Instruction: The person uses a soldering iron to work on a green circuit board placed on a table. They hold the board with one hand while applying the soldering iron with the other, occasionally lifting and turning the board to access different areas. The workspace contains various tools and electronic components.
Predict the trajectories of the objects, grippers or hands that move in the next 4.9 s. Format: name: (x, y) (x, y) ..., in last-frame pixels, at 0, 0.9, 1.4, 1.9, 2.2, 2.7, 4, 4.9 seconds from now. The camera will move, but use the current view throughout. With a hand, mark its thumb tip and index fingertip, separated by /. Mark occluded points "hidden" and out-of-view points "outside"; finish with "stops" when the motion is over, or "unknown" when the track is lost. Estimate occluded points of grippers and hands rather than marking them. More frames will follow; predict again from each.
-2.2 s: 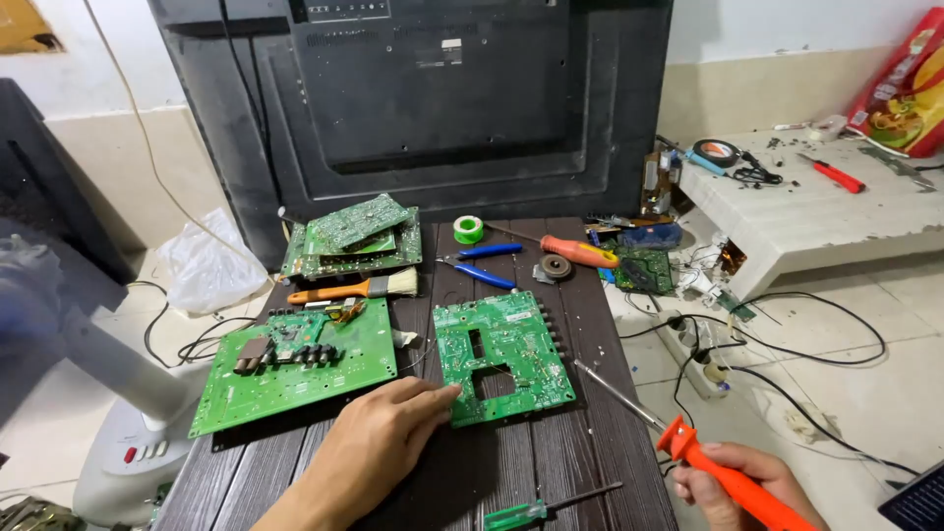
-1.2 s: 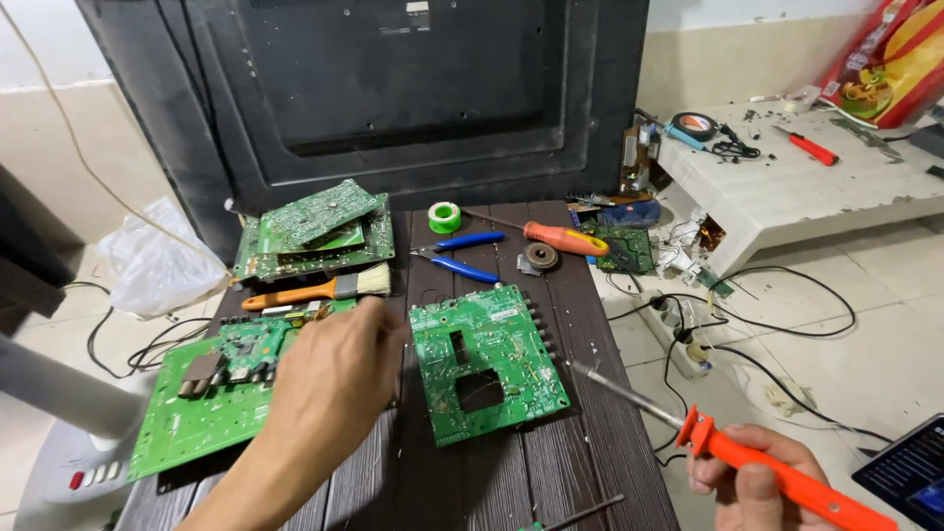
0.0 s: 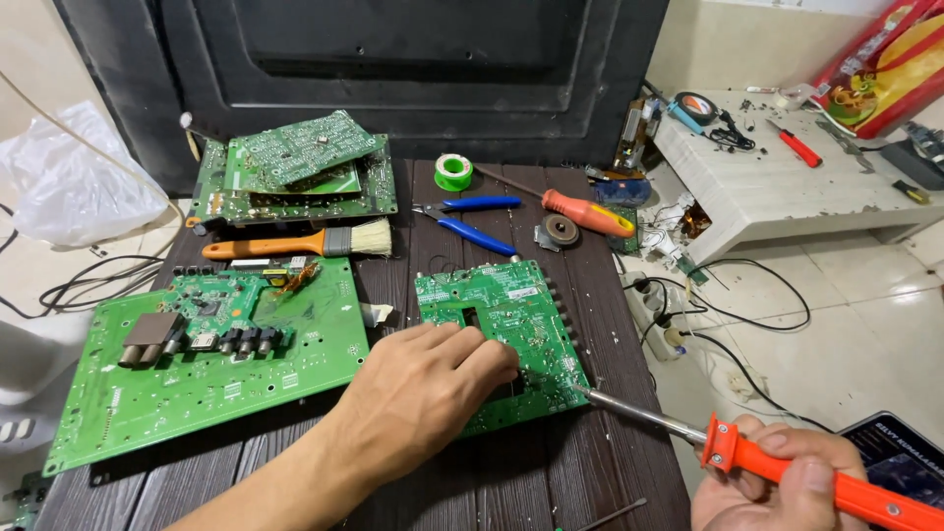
orange soldering iron: (752, 459) (738, 456) (731, 454) (728, 452) (728, 451) (729, 452) (732, 452) (737, 454)
left hand: (511, 371)/(498, 368) (531, 351)/(520, 354) (527, 344)/(515, 356) (528, 343)/(515, 356) (524, 346)/(515, 357) (523, 341)/(511, 354) (515, 342)/(504, 367) (511, 330)/(492, 362)
right hand: (811, 462)/(780, 459) (793, 460)/(763, 459) (776, 452)/(751, 457) (771, 452)/(745, 451) (768, 450)/(741, 445) (768, 449)/(744, 441) (771, 453)/(744, 449) (777, 454)/(749, 447)

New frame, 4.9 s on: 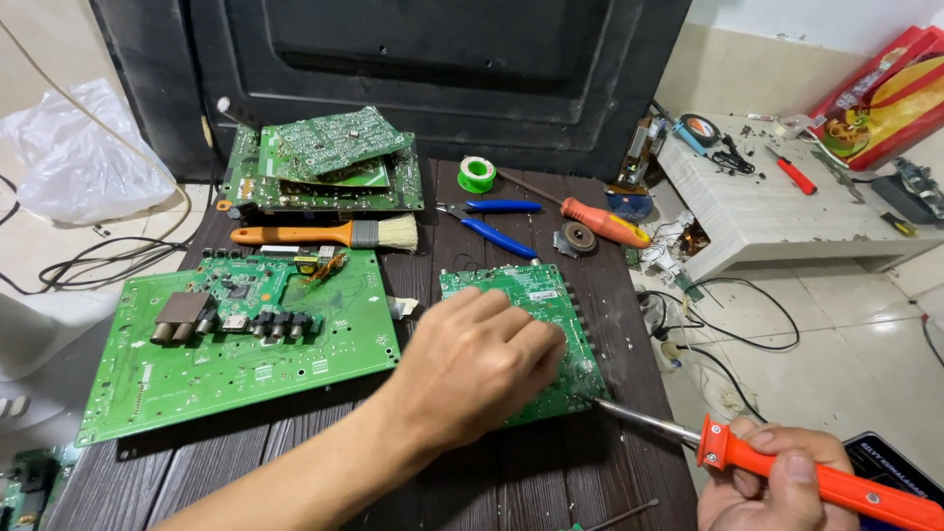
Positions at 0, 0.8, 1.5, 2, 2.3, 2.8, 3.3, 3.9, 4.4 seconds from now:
short thin jumper wire: hidden hidden (460, 394) (511, 401) hidden hidden hidden hidden hidden
left hand: (547, 327)/(528, 358) (466, 410)/(467, 423) (438, 413)/(410, 395) (474, 394)/(478, 400) (526, 397)/(520, 399) (526, 392)/(527, 393) (526, 382)/(501, 396) stops

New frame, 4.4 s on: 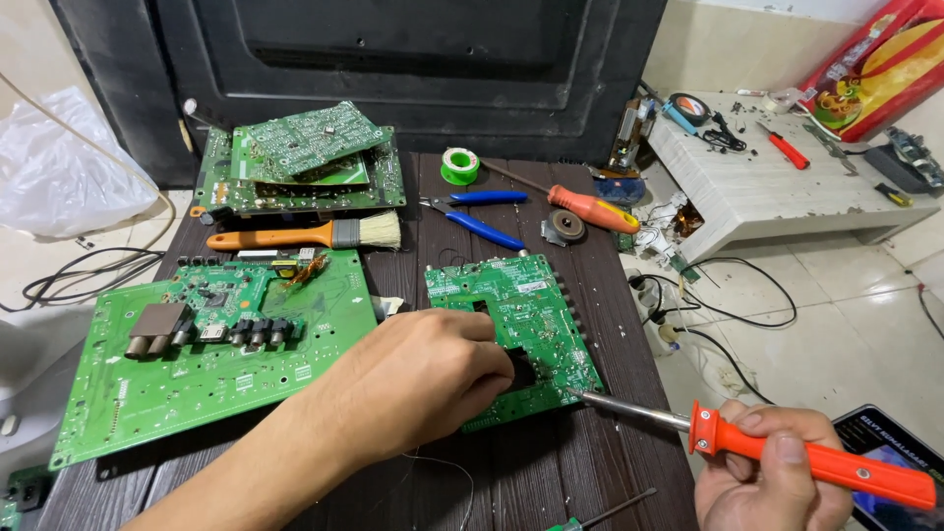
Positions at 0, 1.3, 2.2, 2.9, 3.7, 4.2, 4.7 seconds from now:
left hand: (505, 379)/(484, 390) (502, 378)/(479, 393) (532, 382)/(523, 377) (536, 381)/(517, 380) (536, 383)/(512, 384) stops

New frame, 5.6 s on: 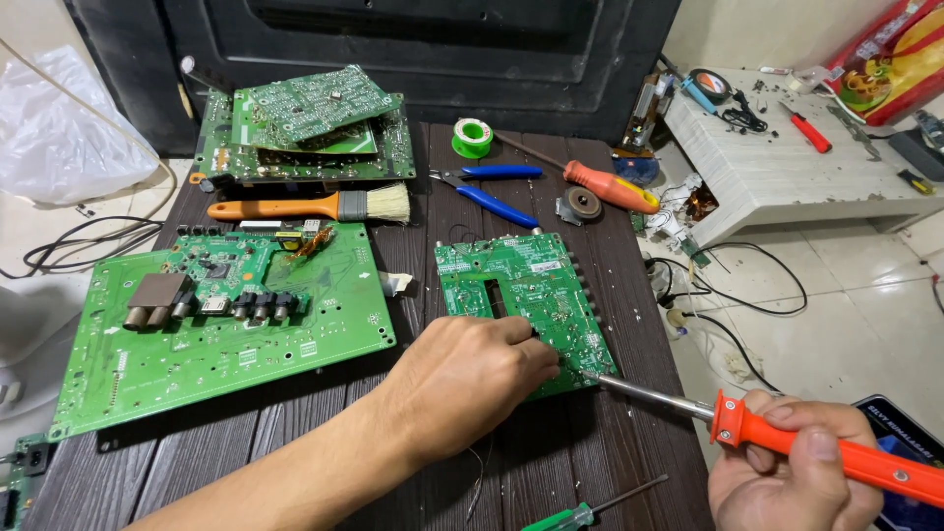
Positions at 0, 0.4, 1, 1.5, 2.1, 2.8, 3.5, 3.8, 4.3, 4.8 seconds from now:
right hand: (808, 436)/(777, 423) (807, 436)/(779, 425) (813, 437)/(784, 430) (836, 441)/(796, 434) (836, 441)/(797, 433) (837, 440)/(797, 432) (836, 440)/(798, 432) (838, 439)/(798, 432) (827, 438)/(798, 428) (829, 442)/(790, 431)

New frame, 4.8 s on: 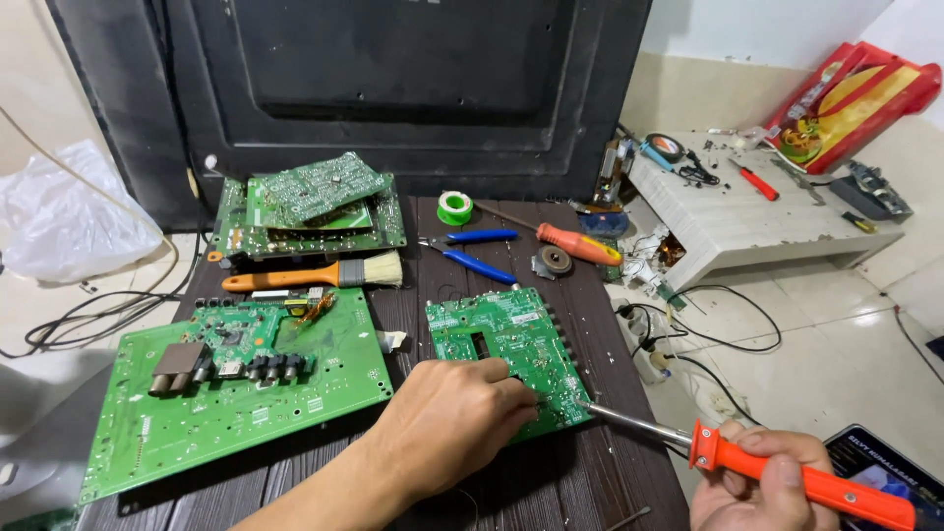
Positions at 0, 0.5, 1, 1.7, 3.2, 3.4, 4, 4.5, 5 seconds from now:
orange soldering iron: (737, 460) (731, 448) (726, 438) (760, 404) (723, 418) (799, 382) (713, 395) (667, 434) (667, 434)
green circuit board with two cutouts: (509, 357) (509, 357) (510, 366) (517, 364) (517, 362) (520, 361) (511, 358) (516, 356) (530, 357)
left hand: (531, 411)/(514, 413) (506, 392)/(502, 396) (504, 466)/(529, 399) (535, 449)/(539, 417) (519, 451)/(512, 431) (517, 451)/(514, 429) (496, 447)/(497, 423) (497, 442)/(498, 422) (517, 439)/(502, 420)
right hand: (777, 461)/(747, 455) (752, 452)/(735, 433) (727, 444)/(714, 413) (772, 432)/(759, 405) (761, 434)/(735, 415) (839, 377)/(805, 380) (693, 403)/(681, 388) (661, 429)/(625, 455) (690, 417)/(686, 417)

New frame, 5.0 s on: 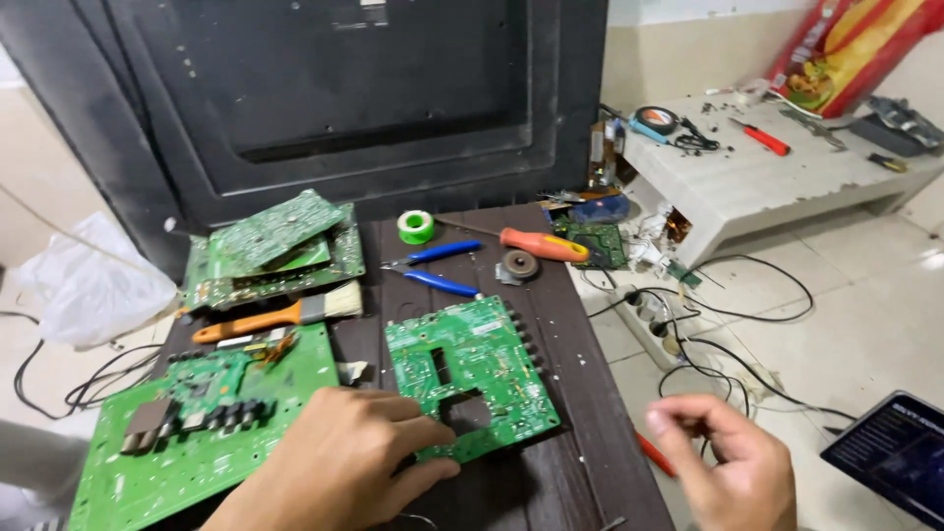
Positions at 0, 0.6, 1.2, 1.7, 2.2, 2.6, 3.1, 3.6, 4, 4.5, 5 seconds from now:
green circuit board with two cutouts: (470, 378) (450, 379) (496, 387) (496, 401) (462, 333) (445, 327) (444, 336) stops
short thin jumper wire: hidden hidden (540, 449) (584, 400) (539, 334) (517, 333) (512, 338) (520, 329) (513, 322) stops
left hand: (458, 466)/(444, 446) (424, 424)/(407, 433) (423, 446)/(548, 353) (504, 488)/(535, 321) (519, 407)/(482, 267) (506, 389)/(479, 296) (506, 387)/(490, 309) stops
right hand: (657, 418)/(655, 418) (459, 468)/(467, 458) (568, 483)/(537, 487) (596, 439)/(598, 416) (566, 337)/(542, 327) (523, 336)/(512, 322) (520, 340)/(509, 330) (525, 317)/(525, 315) (508, 298)/(517, 298) (503, 299)/(511, 290) (499, 299)/(512, 286)

